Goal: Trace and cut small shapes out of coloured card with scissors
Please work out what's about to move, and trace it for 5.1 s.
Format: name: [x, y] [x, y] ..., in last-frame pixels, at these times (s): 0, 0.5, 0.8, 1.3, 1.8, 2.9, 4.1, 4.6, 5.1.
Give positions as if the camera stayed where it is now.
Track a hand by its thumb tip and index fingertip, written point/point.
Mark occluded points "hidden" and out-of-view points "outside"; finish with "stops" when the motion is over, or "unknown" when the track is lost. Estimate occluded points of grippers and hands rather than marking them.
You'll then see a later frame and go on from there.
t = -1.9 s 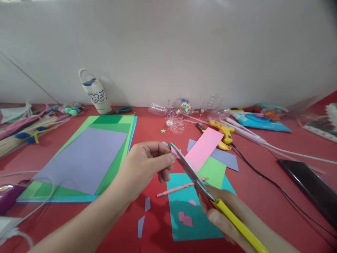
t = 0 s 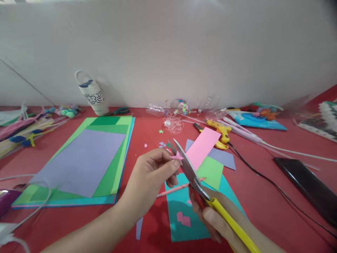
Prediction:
scissors with yellow and red handles: [206, 197] [206, 198] [206, 198] [208, 196] [224, 174] [217, 171] [218, 170] stops
small pink card star: [178, 157] [178, 157] [178, 157] [180, 160] [202, 192] [198, 190] [197, 184] [194, 189] [199, 189]
left hand: [179, 160]/[173, 171] [179, 160]/[173, 172] [180, 160]/[174, 172] [180, 163]/[175, 171] [206, 195]/[198, 203] [202, 192]/[195, 193] [198, 184]/[192, 191] [190, 188]/[188, 192] [196, 187]/[205, 209]
right hand: [202, 204]/[199, 214] [200, 206]/[200, 216] [198, 207]/[201, 215] [200, 201]/[203, 214] [206, 186]/[215, 203] [199, 186]/[202, 193] [202, 177]/[211, 195] unknown

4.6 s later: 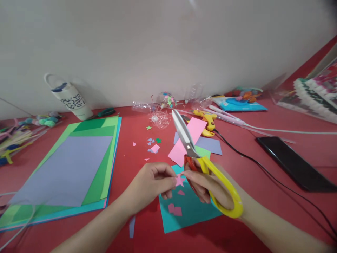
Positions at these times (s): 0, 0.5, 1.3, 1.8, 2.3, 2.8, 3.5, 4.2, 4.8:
scissors with yellow and red handles: [200, 158] [200, 157] [200, 161] [193, 173] [192, 185] [191, 190] [190, 191] [188, 192] [194, 190]
small pink card star: [180, 181] [184, 180] [181, 181] [172, 166] [159, 155] [161, 159] [158, 157] stops
left hand: [176, 181]/[173, 184] [181, 179]/[189, 198] [184, 180]/[180, 186] [170, 164]/[169, 169] [162, 157]/[157, 159] [164, 159]/[157, 163] [160, 157]/[155, 165] [162, 157]/[158, 167] [159, 157]/[153, 162]

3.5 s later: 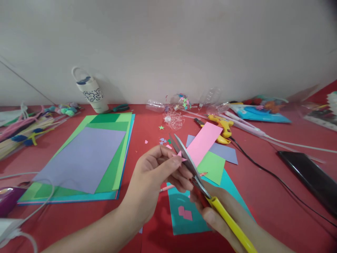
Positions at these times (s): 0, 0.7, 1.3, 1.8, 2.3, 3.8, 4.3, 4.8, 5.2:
scissors with yellow and red handles: [207, 195] [208, 196] [210, 195] [209, 196] [208, 197] [210, 192] [218, 183] [227, 173] [224, 173]
small pink card star: [180, 157] [182, 157] [179, 156] [174, 150] [173, 149] [172, 150] [185, 167] [198, 181] [198, 186]
left hand: [183, 156]/[177, 164] [184, 157]/[179, 167] [181, 157]/[175, 161] [175, 151]/[170, 152] [174, 150]/[168, 154] [175, 150]/[170, 153] [178, 170]/[192, 181] [187, 178]/[202, 182] [194, 178]/[196, 180]
right hand: [197, 207]/[196, 208] [201, 200]/[200, 208] [190, 204]/[196, 206] [191, 204]/[192, 205] [195, 191]/[195, 204] [196, 198]/[204, 204] [206, 186]/[207, 197] [206, 183]/[212, 203] [202, 185]/[207, 194]

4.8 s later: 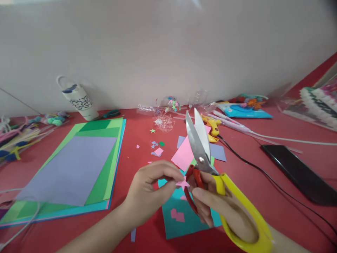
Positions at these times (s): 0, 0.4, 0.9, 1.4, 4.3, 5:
scissors with yellow and red handles: [210, 172] [210, 173] [208, 171] [206, 168] [197, 198] [199, 198]
small pink card star: [184, 183] [187, 187] [186, 184] [186, 181] [154, 155] [155, 155]
left hand: [174, 181]/[186, 184] [180, 180]/[183, 182] [184, 184]/[179, 189] [185, 182]/[181, 184] [160, 156]/[157, 164] [159, 158]/[158, 165]
right hand: [191, 184]/[199, 203] [190, 186]/[195, 195] [191, 185]/[193, 194] [191, 185]/[205, 207] [177, 219]/[189, 212] [183, 202]/[186, 210]

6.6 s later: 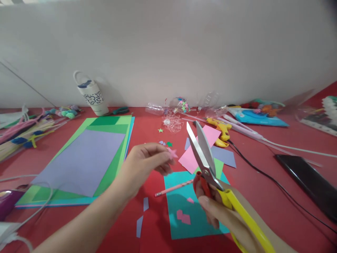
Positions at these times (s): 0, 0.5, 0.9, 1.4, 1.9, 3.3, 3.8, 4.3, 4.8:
scissors with yellow and red handles: [215, 183] [212, 171] [209, 170] [216, 163] [228, 146] [218, 149] [226, 144] [211, 150] [214, 152]
small pink card star: [172, 153] [161, 146] stops
pink pencil: [178, 187] [178, 187] [178, 187] [190, 181] [188, 183] [164, 191] [169, 176] [162, 180] [178, 201]
small light green card: [217, 168] [217, 168] [217, 168] [217, 168] [217, 168] [207, 161] [208, 155] [191, 155] [199, 162]
pink card strip: [198, 149] [198, 149] [198, 149] [198, 149] [198, 149] [200, 133] stops
left hand: [169, 152]/[170, 159] [160, 148]/[159, 154] [162, 146]/[162, 146] [180, 201]/[186, 202] [181, 184]/[179, 185] [211, 182]/[216, 185] [177, 140]/[177, 146] [166, 150]/[171, 150] [176, 156]/[183, 157]
right hand: [197, 193]/[199, 197] [195, 178]/[202, 184] [198, 177]/[204, 182] [202, 170]/[209, 182] [217, 158]/[224, 163] [216, 156]/[225, 157] [220, 150]/[226, 149] [216, 156]/[219, 151] [186, 181]/[179, 181]

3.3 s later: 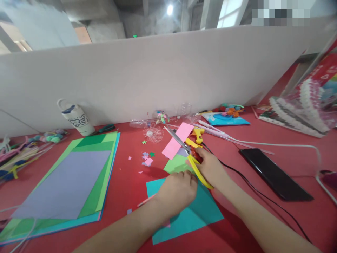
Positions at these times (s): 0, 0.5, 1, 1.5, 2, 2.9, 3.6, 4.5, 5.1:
scissors with yellow and red handles: [190, 153] [196, 148] [189, 155] [191, 156] stops
pink pencil: [147, 200] [148, 185] [143, 190] [157, 207] [198, 167] [195, 180] [197, 179] [196, 183] [198, 185]
small light green card: [177, 166] [173, 160] [162, 162] [168, 167] [175, 178] [171, 199] stops
left hand: [187, 184]/[192, 186] [154, 151]/[154, 156] [146, 160]/[149, 160] [154, 165]/[158, 165] [158, 187]/[151, 189] [156, 204]/[163, 199] [154, 201]/[161, 202] [153, 203]/[162, 203] [150, 205]/[161, 204]
right hand: [187, 160]/[194, 160] [190, 154]/[195, 153] [192, 159]/[194, 155] [163, 187]/[158, 188] [182, 163]/[185, 157] [169, 183]/[169, 182] [169, 186]/[172, 188] [171, 188]/[171, 191] [172, 191]/[175, 195]

